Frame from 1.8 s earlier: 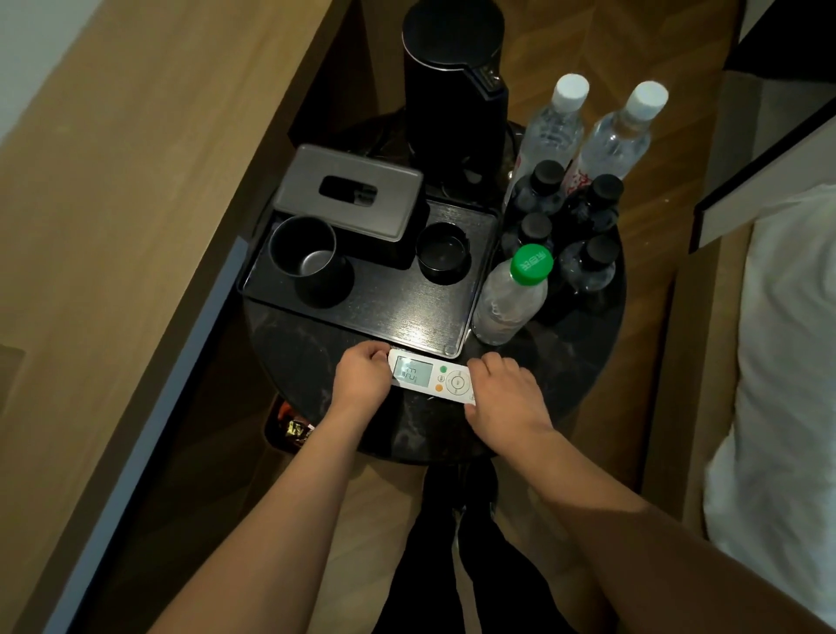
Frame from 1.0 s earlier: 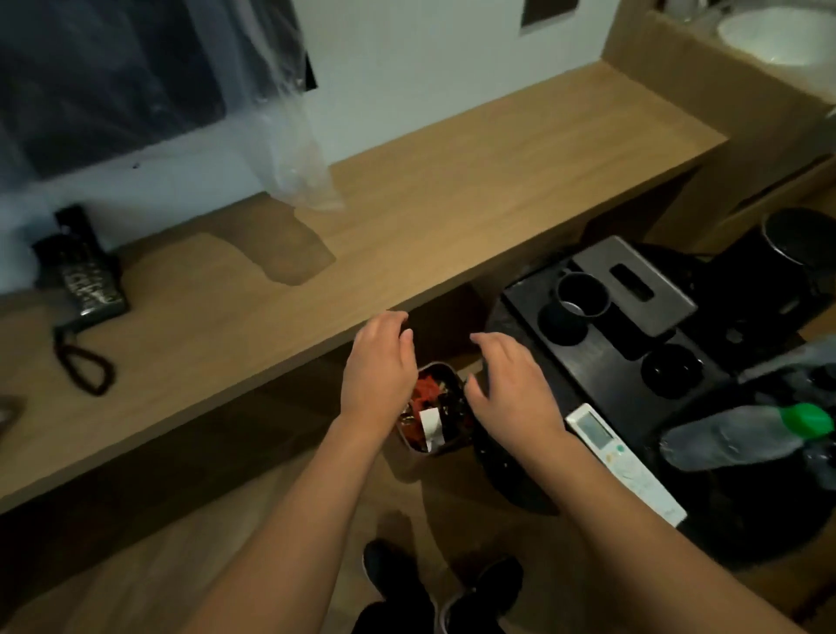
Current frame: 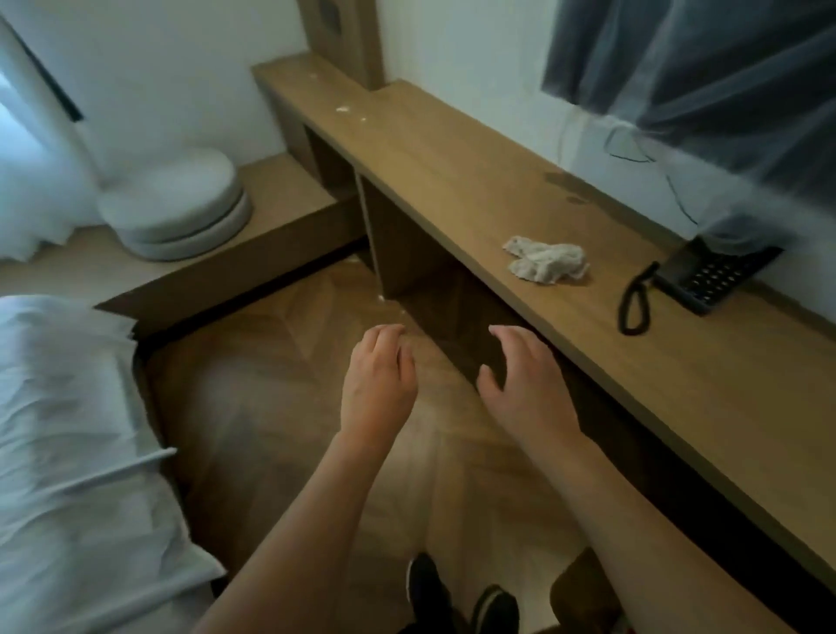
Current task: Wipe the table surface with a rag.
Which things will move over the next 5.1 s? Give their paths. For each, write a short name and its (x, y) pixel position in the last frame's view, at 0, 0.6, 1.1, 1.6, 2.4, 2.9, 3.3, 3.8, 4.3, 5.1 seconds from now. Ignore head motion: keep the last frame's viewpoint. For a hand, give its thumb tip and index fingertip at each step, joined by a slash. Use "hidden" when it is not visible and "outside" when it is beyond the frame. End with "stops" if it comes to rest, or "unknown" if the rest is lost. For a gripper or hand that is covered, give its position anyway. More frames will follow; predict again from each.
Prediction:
light grey rag: (547, 261) (547, 261) (547, 261) (547, 261) (542, 257) (481, 199) (357, 138) (268, 111) (227, 72) (199, 33)
left hand: (406, 343)/(405, 327) (257, 301)/(252, 286) (259, 203)/(256, 195) (350, 171)/(352, 163) (507, 243)/(513, 235) (461, 185)/(461, 176) (320, 133)/(324, 118) (240, 111)/(239, 103) (206, 58)/(209, 64) (188, 25)/(196, 29)
right hand: (481, 363)/(489, 322) (324, 301)/(326, 266) (316, 209)/(318, 184) (399, 189)/(410, 172) (536, 262)/(553, 247) (506, 191)/(503, 187) (390, 128)/(386, 124) (302, 93)/(296, 89) (266, 58)/(260, 52) (227, 15)/(222, 11)

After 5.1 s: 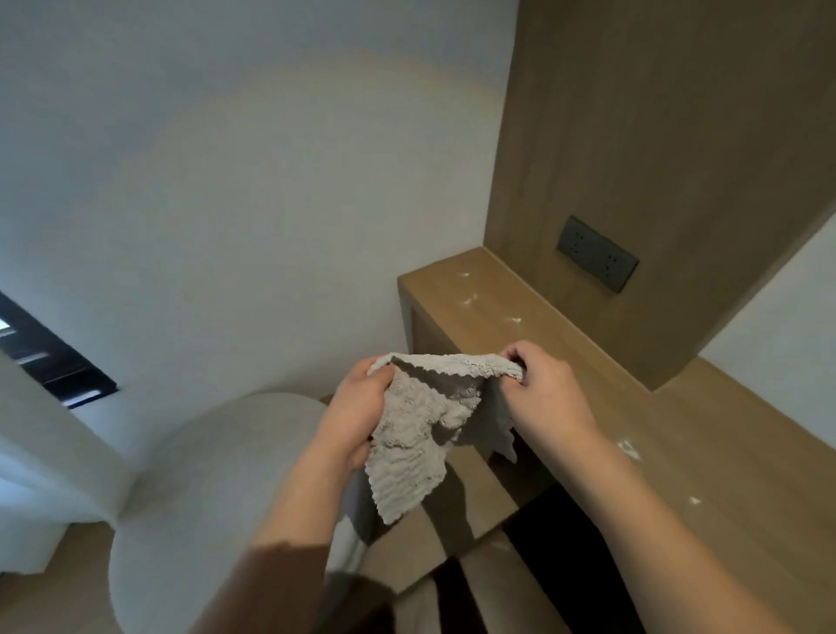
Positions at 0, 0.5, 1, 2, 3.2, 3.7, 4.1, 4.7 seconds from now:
light grey rag: (431, 418) (442, 304) (436, 249) (441, 293) (463, 289) (467, 275) (477, 284) (472, 272)
left hand: (393, 371)/(402, 366) (414, 267)/(427, 272) (435, 246)/(433, 233) (444, 279)/(440, 274) (474, 273)/(475, 273) (476, 262)/(474, 258) (495, 278)/(502, 273) (488, 261)/(486, 256)
right hand: (507, 374)/(497, 368) (489, 277)/(486, 271) (503, 270)/(508, 259) (528, 301)/(530, 302) stops

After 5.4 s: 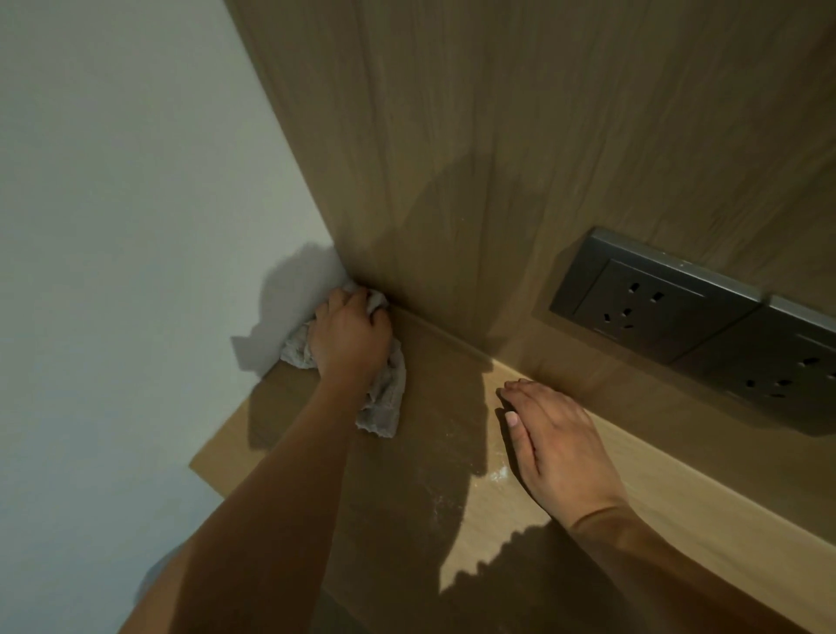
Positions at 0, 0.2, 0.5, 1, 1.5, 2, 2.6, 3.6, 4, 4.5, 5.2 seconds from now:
light grey rag: (359, 353) (358, 354) (360, 350) (402, 395) (387, 378) (486, 468) (407, 519) (425, 584) (496, 623) (374, 545) (515, 536)
left hand: (375, 307)/(367, 303) (373, 312)/(348, 298) (374, 307)/(360, 296) (423, 365)/(430, 342) (413, 340)/(401, 313) (529, 448)/(517, 420) (444, 498)/(424, 447) (448, 553)/(421, 476) (511, 584)/(479, 518) (396, 515)/(383, 465) (530, 509)/(519, 473)
right hand: (511, 414)/(502, 394) (510, 415)/(501, 395) (509, 415)/(501, 396) (513, 415)/(503, 397) (558, 438)/(547, 412) (588, 479)/(584, 443) (588, 474)/(584, 442) (618, 487)/(605, 452) (725, 550)/(710, 508) (729, 551)/(713, 508) (733, 551)/(714, 509)

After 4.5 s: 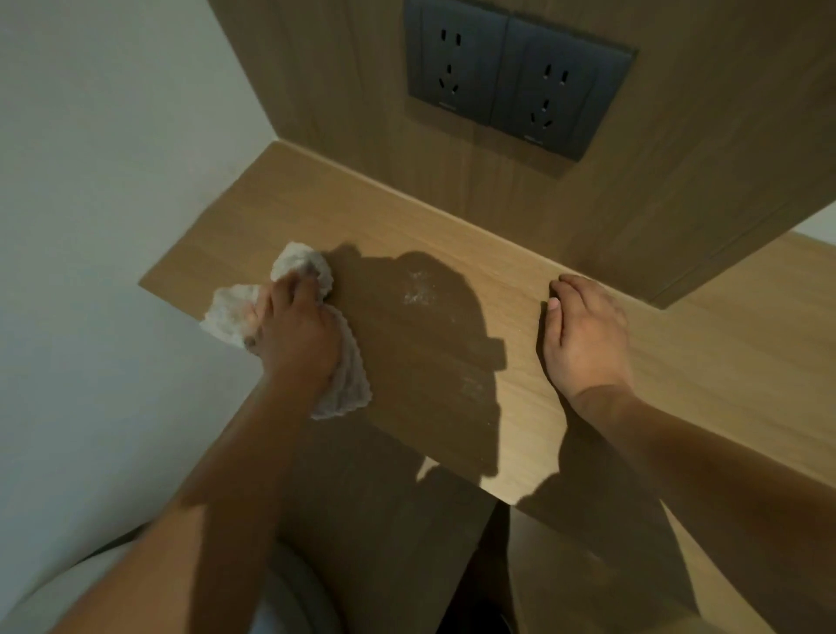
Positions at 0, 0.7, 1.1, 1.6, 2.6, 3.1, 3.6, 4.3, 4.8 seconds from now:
light grey rag: (298, 332) (409, 319) (350, 259) (413, 283) (389, 377) (563, 448) (586, 418) (574, 369) (586, 436)
left hand: (313, 306)/(304, 275) (418, 294)/(416, 278) (328, 204)/(321, 200) (422, 249)/(424, 233) (402, 347)/(405, 303) (586, 415)/(566, 383) (622, 416)/(618, 388) (609, 342)/(597, 327) (637, 446)/(618, 402)
right hand: (555, 299)/(557, 284) (559, 300)/(559, 286) (557, 300)/(557, 286) (557, 298)/(556, 285) (681, 340)/(668, 324) (685, 338)/(666, 324) (688, 336)/(672, 318) (693, 338)/(680, 317) (694, 336)/(673, 320)

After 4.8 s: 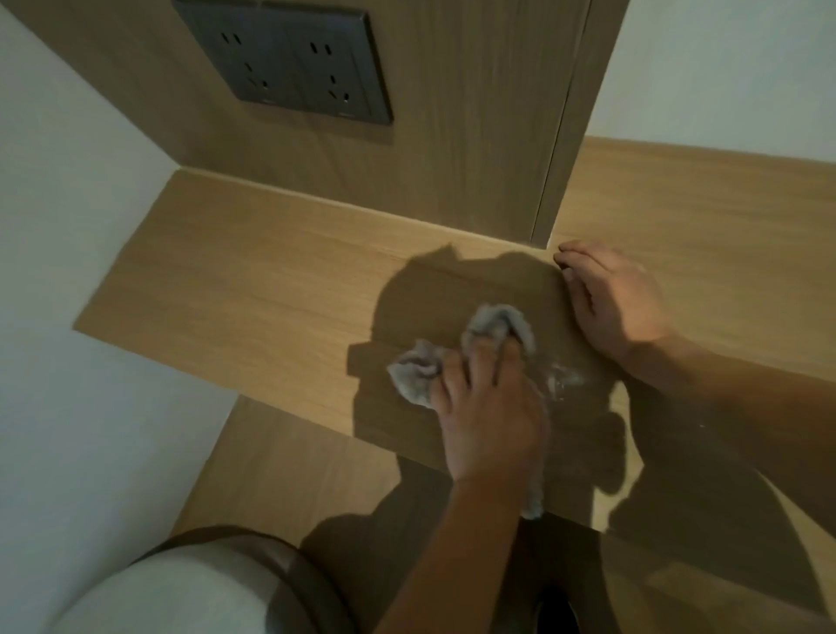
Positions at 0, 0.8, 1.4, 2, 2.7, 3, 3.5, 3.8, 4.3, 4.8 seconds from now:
light grey rag: (481, 386) (425, 294) (449, 290) (467, 382) (486, 349) (574, 376) (587, 346) (583, 342) (684, 360) (664, 266)
left hand: (525, 385)/(509, 348) (457, 272)/(437, 244) (478, 279)/(474, 256) (482, 371)/(481, 343) (511, 346)/(509, 312) (586, 352)/(583, 326) (604, 335)/(596, 301) (603, 336)/(587, 286) (702, 346)/(700, 301) (679, 252)/(671, 210)
right hand: (569, 269)/(558, 258) (600, 253)/(585, 243) (682, 266)/(661, 252) (680, 267)/(661, 249) (680, 266)/(662, 248) (685, 264)/(665, 248) (700, 257)/(684, 237) outside outside outside

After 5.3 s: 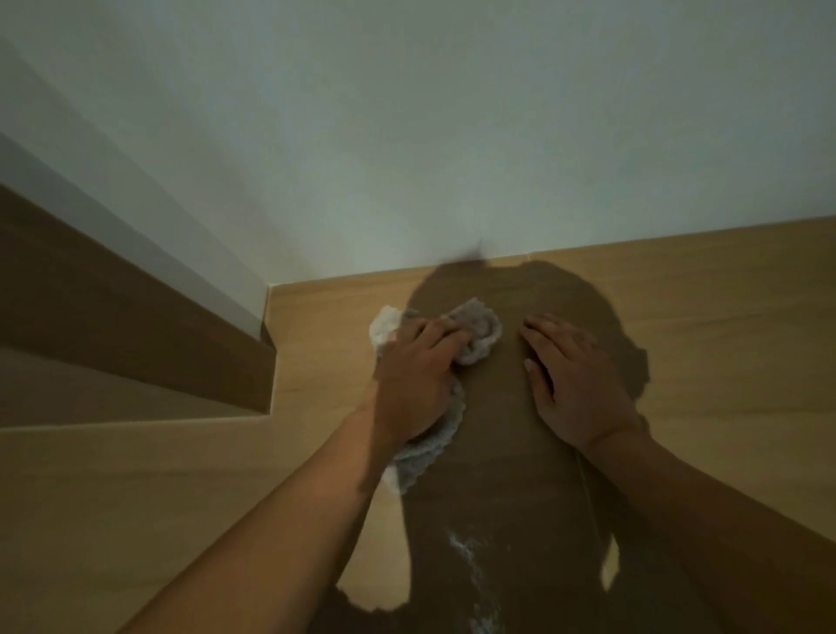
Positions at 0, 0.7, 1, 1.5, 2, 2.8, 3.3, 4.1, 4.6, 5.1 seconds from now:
light grey rag: (428, 379) (253, 595) (510, 629) (555, 602) (514, 555) (339, 362) (348, 437) (460, 598) (429, 581) (441, 559)
left hand: (441, 367)/(460, 339) (262, 568)/(259, 521) (547, 616)/(510, 565) (590, 586)/(571, 541) (546, 541)/(528, 488) (324, 328)/(298, 313) (351, 413)/(343, 385) (474, 586)/(441, 535) (429, 555)/(407, 509) (427, 530)/(405, 490)
right hand: (529, 357)/(527, 328) (532, 361)/(524, 330) (532, 360)/(527, 331) (529, 360)/(524, 330) (531, 361)/(525, 330) (541, 362)/(527, 333) (540, 366)/(523, 330) (640, 372)/(619, 342) (659, 375)/(639, 349) (665, 377)/(641, 352)

